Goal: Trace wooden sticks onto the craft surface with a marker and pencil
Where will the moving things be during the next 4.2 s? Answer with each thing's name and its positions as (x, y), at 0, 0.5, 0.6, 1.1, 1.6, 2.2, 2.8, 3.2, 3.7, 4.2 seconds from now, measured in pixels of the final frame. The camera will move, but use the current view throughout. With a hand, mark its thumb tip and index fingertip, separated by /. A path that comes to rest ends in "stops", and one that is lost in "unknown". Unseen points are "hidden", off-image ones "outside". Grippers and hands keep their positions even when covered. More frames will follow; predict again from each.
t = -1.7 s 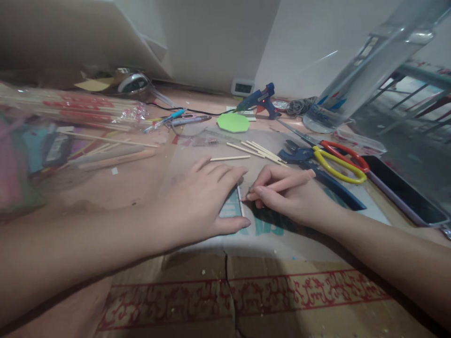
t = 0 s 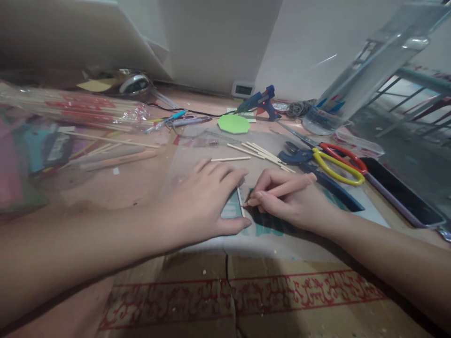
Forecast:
pink pen: (281, 191) (281, 185) (280, 184) (279, 185) (279, 190) (290, 178) (282, 180) (274, 180) (277, 181) (275, 185)
left hand: (247, 220)/(245, 177) (247, 221)/(244, 178) (246, 221)/(244, 178) (245, 221)/(243, 181) (245, 221)/(244, 176) (243, 219)/(242, 179) (240, 220)/(242, 166) (240, 220)/(245, 159) (240, 220)/(244, 163) (239, 217)/(244, 166)
right hand: (252, 195)/(253, 206) (251, 188)/(253, 197) (250, 188)/(252, 196) (250, 191)/(252, 201) (251, 197)/(252, 207) (267, 183)/(270, 180) (259, 180)/(258, 186) (253, 178)/(255, 187) (253, 183)/(256, 195) (250, 187)/(253, 197)

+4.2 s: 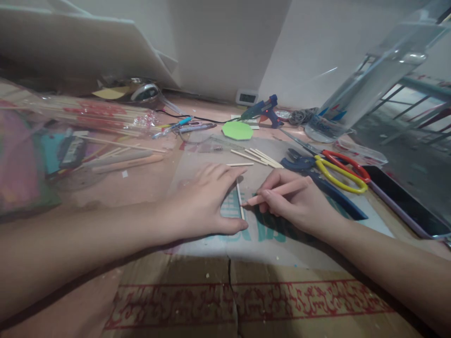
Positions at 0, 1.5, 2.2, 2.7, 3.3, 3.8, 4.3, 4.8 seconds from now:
left hand: (242, 222)/(247, 171) (244, 223)/(246, 174) (242, 223)/(247, 173) (247, 224)/(250, 179) stops
right hand: (253, 192)/(256, 202) (257, 197)/(260, 214) (258, 198)/(263, 216) (259, 193)/(267, 204) (257, 190)/(265, 202) (258, 193)/(267, 204) (255, 188)/(266, 197) (257, 185)/(264, 195)

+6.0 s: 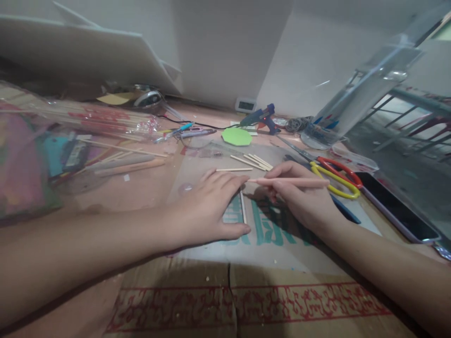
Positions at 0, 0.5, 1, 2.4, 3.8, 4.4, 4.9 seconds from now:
pink pen: (289, 182) (278, 186) (278, 185) (278, 187) (284, 186) (283, 187) (298, 176)
left hand: (247, 230)/(249, 184) (249, 227)/(250, 183) (247, 227)/(248, 184) (248, 228)/(250, 185) (247, 229)/(250, 184) (251, 229)/(252, 183) (248, 221)/(257, 170)
right hand: (267, 181)/(269, 181) (258, 186)/(258, 196) (258, 186)/(257, 197) (256, 189)/(256, 198) (262, 185)/(266, 193) (261, 187)/(261, 198) (275, 173)/(272, 179)

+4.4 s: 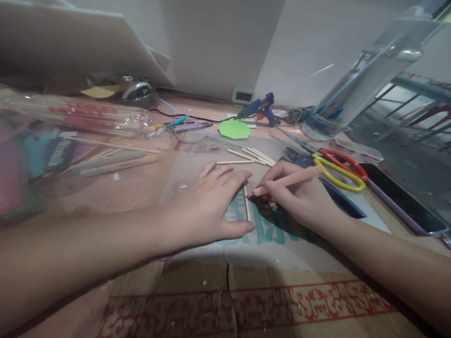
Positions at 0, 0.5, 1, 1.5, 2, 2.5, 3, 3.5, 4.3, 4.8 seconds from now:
pink pen: (285, 182) (300, 170) (282, 191) (283, 189) (298, 189) (292, 192) (289, 195) stops
short wooden stick: (247, 202) (246, 198) (250, 185) (252, 186) (243, 195) stops
left hand: (251, 227)/(251, 178) (248, 219)/(256, 164) (252, 204)/(266, 149) (252, 218)/(270, 151) (245, 219)/(257, 159) (245, 219)/(258, 161) stops
right hand: (261, 183)/(261, 194) (276, 167)/(272, 173) (251, 204)/(267, 189) (249, 209)/(266, 188) (282, 175)/(262, 184) (258, 189)/(273, 190) (260, 195)/(270, 198) (259, 196)/(270, 200) stops

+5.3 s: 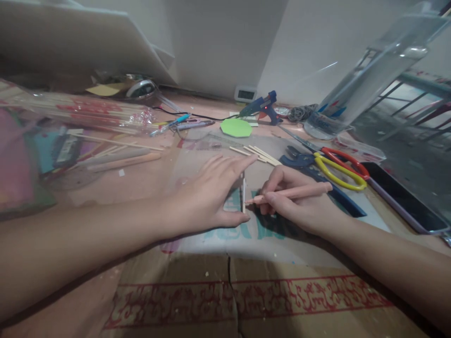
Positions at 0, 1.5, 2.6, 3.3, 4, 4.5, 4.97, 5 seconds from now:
pink pen: (290, 194) (288, 191) (300, 190) (300, 196) (287, 197) (291, 201) (287, 197) (287, 197)
short wooden stick: (244, 194) (252, 181) (246, 184) (246, 184) (240, 191) stops
left hand: (246, 216)/(258, 160) (255, 212)/(264, 141) (251, 213)/(253, 151) (251, 212)/(253, 151) (245, 213)/(252, 159) stops
right hand: (260, 196)/(272, 201) (254, 203)/(263, 187) (268, 184)/(272, 193) (267, 191)/(272, 200) (256, 198)/(263, 205) (257, 202)/(263, 209) (256, 196)/(260, 202) (256, 197)/(261, 202)

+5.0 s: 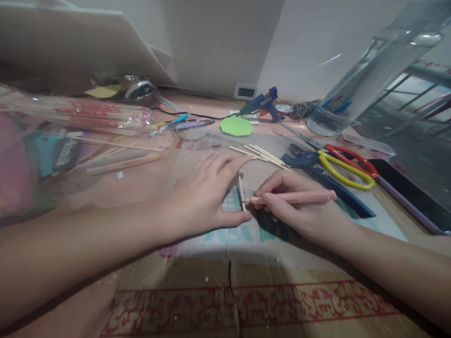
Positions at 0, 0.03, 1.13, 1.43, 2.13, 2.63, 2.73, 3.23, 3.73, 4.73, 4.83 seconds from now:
pink pen: (290, 198) (290, 198) (294, 177) (288, 185) (290, 182) (304, 182) (299, 183) (294, 190) (294, 190) (294, 198) (294, 202)
short wooden stick: (241, 192) (241, 191) (254, 202) (255, 201) (256, 195) (247, 186) (246, 185) (246, 189) stops
left hand: (247, 214)/(253, 160) (247, 214)/(253, 160) (255, 223)/(269, 164) (256, 221)/(272, 166) (254, 229)/(273, 162) (252, 221)/(255, 149) (251, 220)/(255, 150) (249, 221)/(260, 152) (249, 220)/(259, 153) (250, 221)/(255, 155) (250, 220)/(255, 155)
right hand: (257, 197)/(262, 203) (257, 198)/(263, 204) (259, 185)/(275, 178) (251, 199)/(268, 184) (253, 197)/(268, 182) (281, 169)/(267, 180) (271, 179)/(267, 187) (264, 187)/(263, 202) (264, 186)/(264, 194) (263, 196)/(267, 208) (263, 200)/(267, 213)

